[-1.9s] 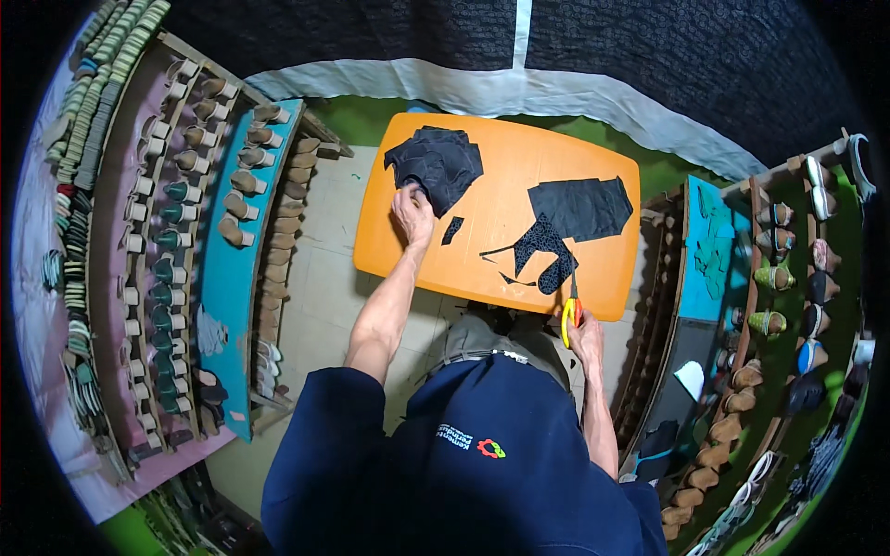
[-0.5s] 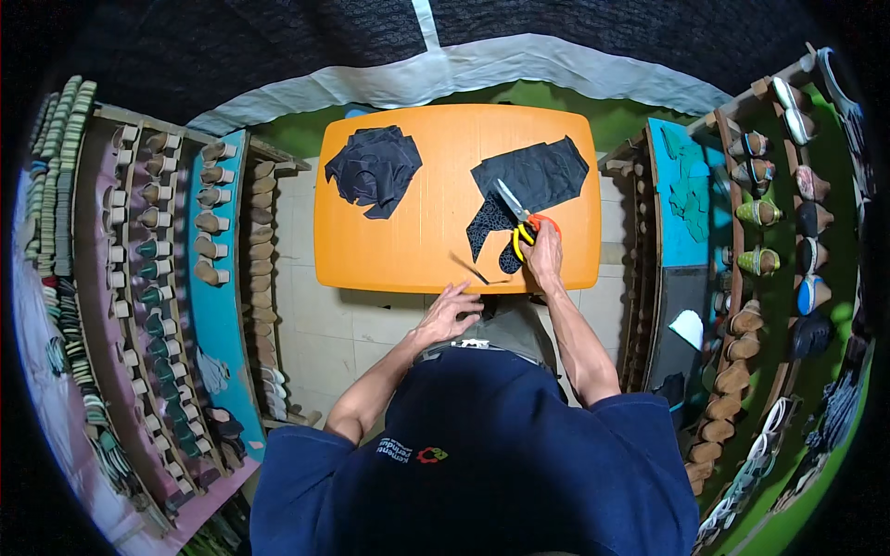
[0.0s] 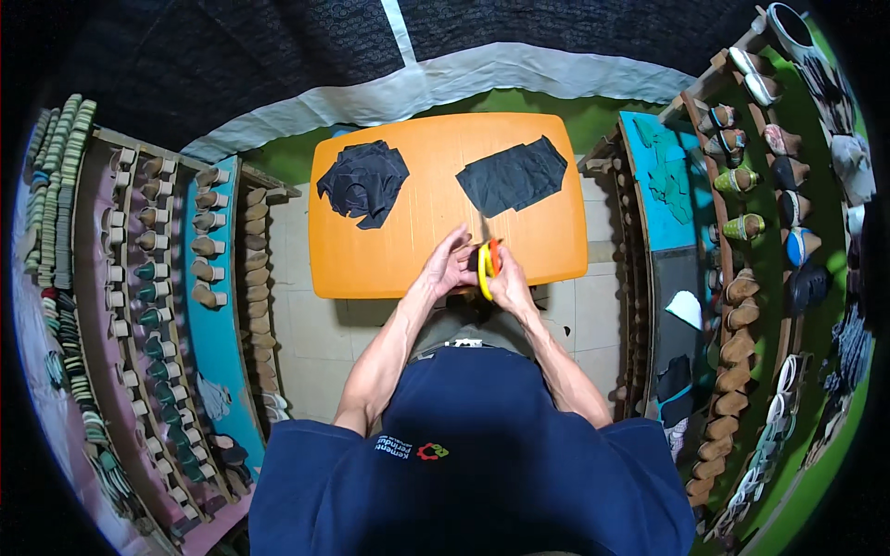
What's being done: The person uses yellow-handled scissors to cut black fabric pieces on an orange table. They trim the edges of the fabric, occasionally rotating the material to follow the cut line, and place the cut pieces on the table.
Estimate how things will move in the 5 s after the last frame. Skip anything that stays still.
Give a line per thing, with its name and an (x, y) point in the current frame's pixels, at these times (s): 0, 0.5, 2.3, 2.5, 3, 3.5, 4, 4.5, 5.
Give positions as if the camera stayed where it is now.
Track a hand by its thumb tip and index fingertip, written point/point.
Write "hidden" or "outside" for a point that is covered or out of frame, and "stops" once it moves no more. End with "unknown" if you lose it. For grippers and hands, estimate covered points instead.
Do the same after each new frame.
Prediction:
yellow-handled scissors: (488, 250) (517, 248) (465, 226) (460, 262) (437, 265) (436, 271) (435, 286) stops
black fabric piece with patterned side: (474, 260) (469, 266) (394, 238) (370, 215) (375, 223) (380, 236) (388, 258) (389, 255) (387, 251)
left hand: (461, 231)/(479, 241) (462, 245)/(469, 236) (411, 240)/(403, 215) (387, 214)/(374, 192) (400, 221)/(375, 198) (395, 240)/(380, 216) (412, 257)/(389, 241) (415, 254)/(392, 237) (412, 255)/(394, 232)
right hand: (471, 273)/(486, 249) (488, 275)/(508, 251) (449, 241)/(462, 244) (448, 275)/(458, 284) (428, 275)/(442, 292) (433, 267)/(434, 301) (426, 288)/(439, 315) (432, 285)/(448, 316) (435, 289)/(461, 312)

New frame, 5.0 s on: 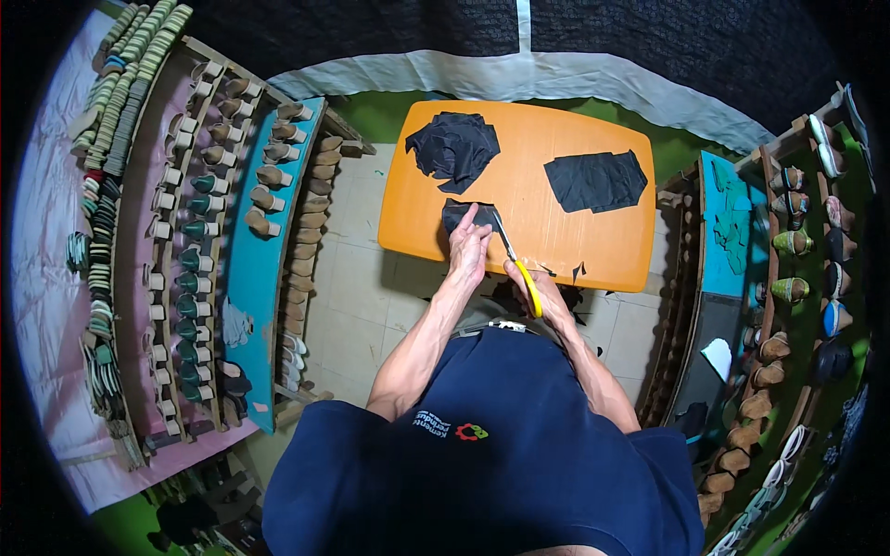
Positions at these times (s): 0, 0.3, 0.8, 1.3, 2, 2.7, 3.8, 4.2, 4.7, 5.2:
black fabric piece with patterned side: (467, 218) (469, 217) (477, 221) (480, 225) (479, 218) (482, 220) (474, 208) (484, 213) stops
left hand: (492, 228)/(477, 203) (488, 226)/(479, 206) (498, 230)/(488, 210) (504, 230)/(492, 212) (503, 229)/(497, 205) (507, 231)/(501, 207) (500, 223)/(500, 202) (503, 232)/(506, 208) (504, 234)/(509, 209) (510, 234)/(507, 206)
right hand: (509, 264)/(526, 295) (512, 268)/(530, 296) (515, 267)/(525, 293) (518, 265)/(526, 288) (521, 253)/(525, 284) (521, 250)/(521, 283) (517, 279)/(530, 301) stops

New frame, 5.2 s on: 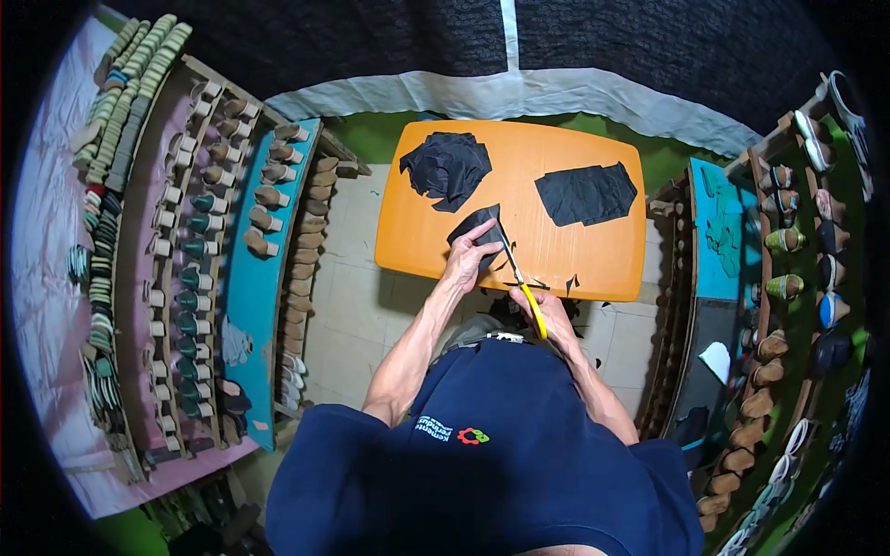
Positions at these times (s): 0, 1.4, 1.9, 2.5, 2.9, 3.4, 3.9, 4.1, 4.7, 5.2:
black fabric piece with patterned side: (478, 234) (494, 250) (468, 250) (462, 233) (468, 233) (469, 233) (478, 235) (482, 237) (487, 233) (489, 234)
left hand: (502, 250)/(499, 222) (518, 262)/(509, 229) (488, 251)/(488, 236) (479, 243)/(482, 214) (486, 246)/(489, 212) (487, 248)/(491, 213) (494, 245)/(497, 213) (486, 230)/(486, 207) (502, 243)/(499, 210) (504, 242)/(499, 208)
right hand: (513, 292)/(527, 316) (517, 280)/(520, 298) (524, 291)/(537, 315) (506, 298)/(521, 315) (504, 296)/(521, 312) (506, 300)/(524, 313) (508, 295)/(525, 309) stops

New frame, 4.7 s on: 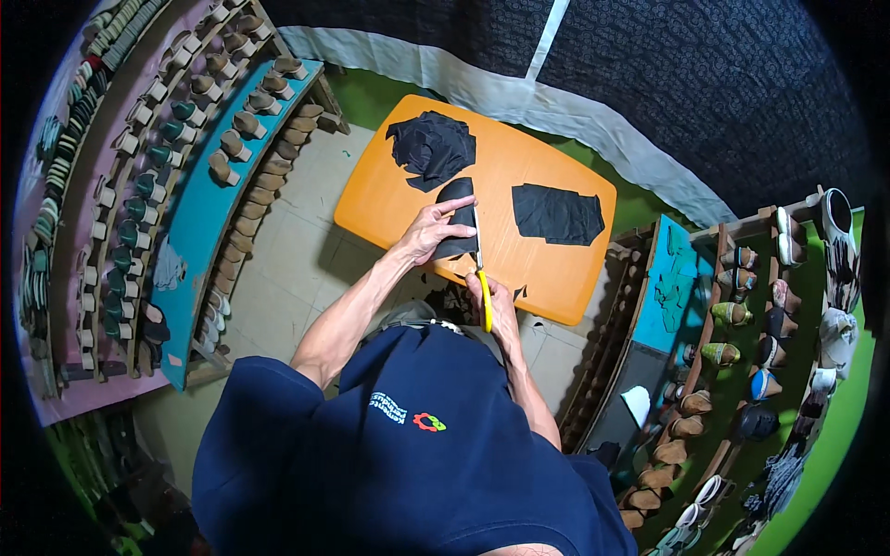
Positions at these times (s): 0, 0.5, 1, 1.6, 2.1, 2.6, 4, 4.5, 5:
black fabric piece with patterned side: (458, 220) (460, 222) (462, 227) (462, 229) (465, 231) (471, 240) (451, 217) (451, 215) (457, 220)

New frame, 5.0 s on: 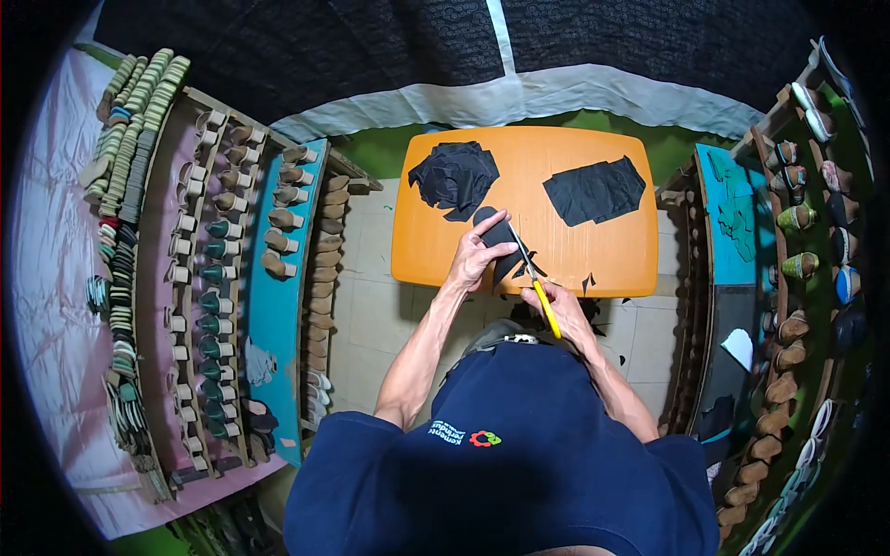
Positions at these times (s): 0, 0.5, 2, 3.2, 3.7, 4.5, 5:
black fabric piece with patterned side: (498, 239) (499, 240) (501, 250) (516, 255) stops
left hand: (514, 250)/(506, 215) (512, 245)/(499, 208) (503, 256)/(509, 249) (518, 254)/(518, 237) stops
right hand: (522, 295)/(542, 310) (523, 294)/(538, 307) (532, 291)/(540, 314) (542, 281)/(541, 306) stops

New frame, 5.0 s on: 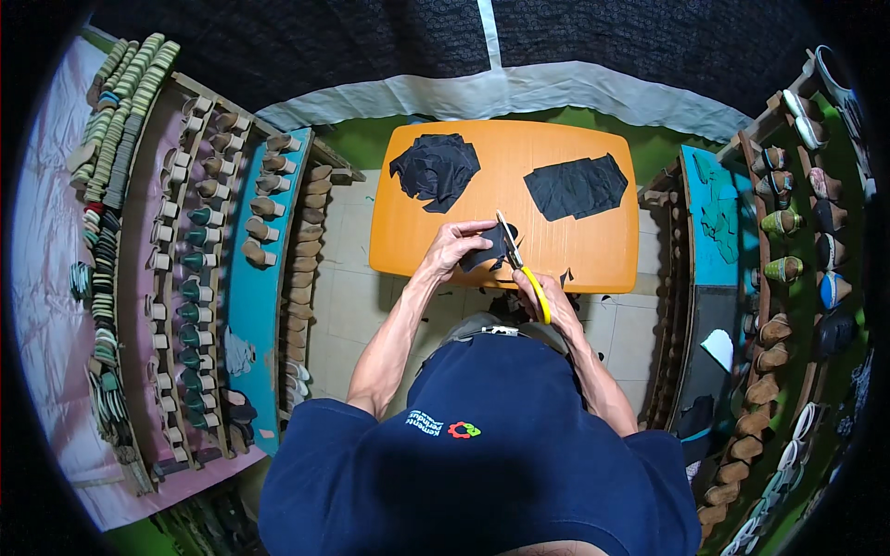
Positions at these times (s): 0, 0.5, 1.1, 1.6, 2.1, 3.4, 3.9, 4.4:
black fabric piece with patterned side: (487, 245) (464, 225) (470, 211) (474, 213) (475, 213) (475, 227) (475, 233) (481, 237)
left hand: (487, 246)/(493, 226) (453, 221)/(449, 212) (484, 226)/(480, 200) (488, 232)/(484, 201) (488, 234)/(484, 204) (476, 230)/(477, 205) (472, 240)/(484, 216) (473, 242)/(486, 220)
right hand: (516, 273)/(526, 298) (525, 268)/(537, 295) (509, 284)/(517, 300) (503, 283)/(514, 297) (502, 287)/(518, 303) (500, 284)/(516, 300) (505, 291)/(522, 308) (510, 284)/(522, 309)

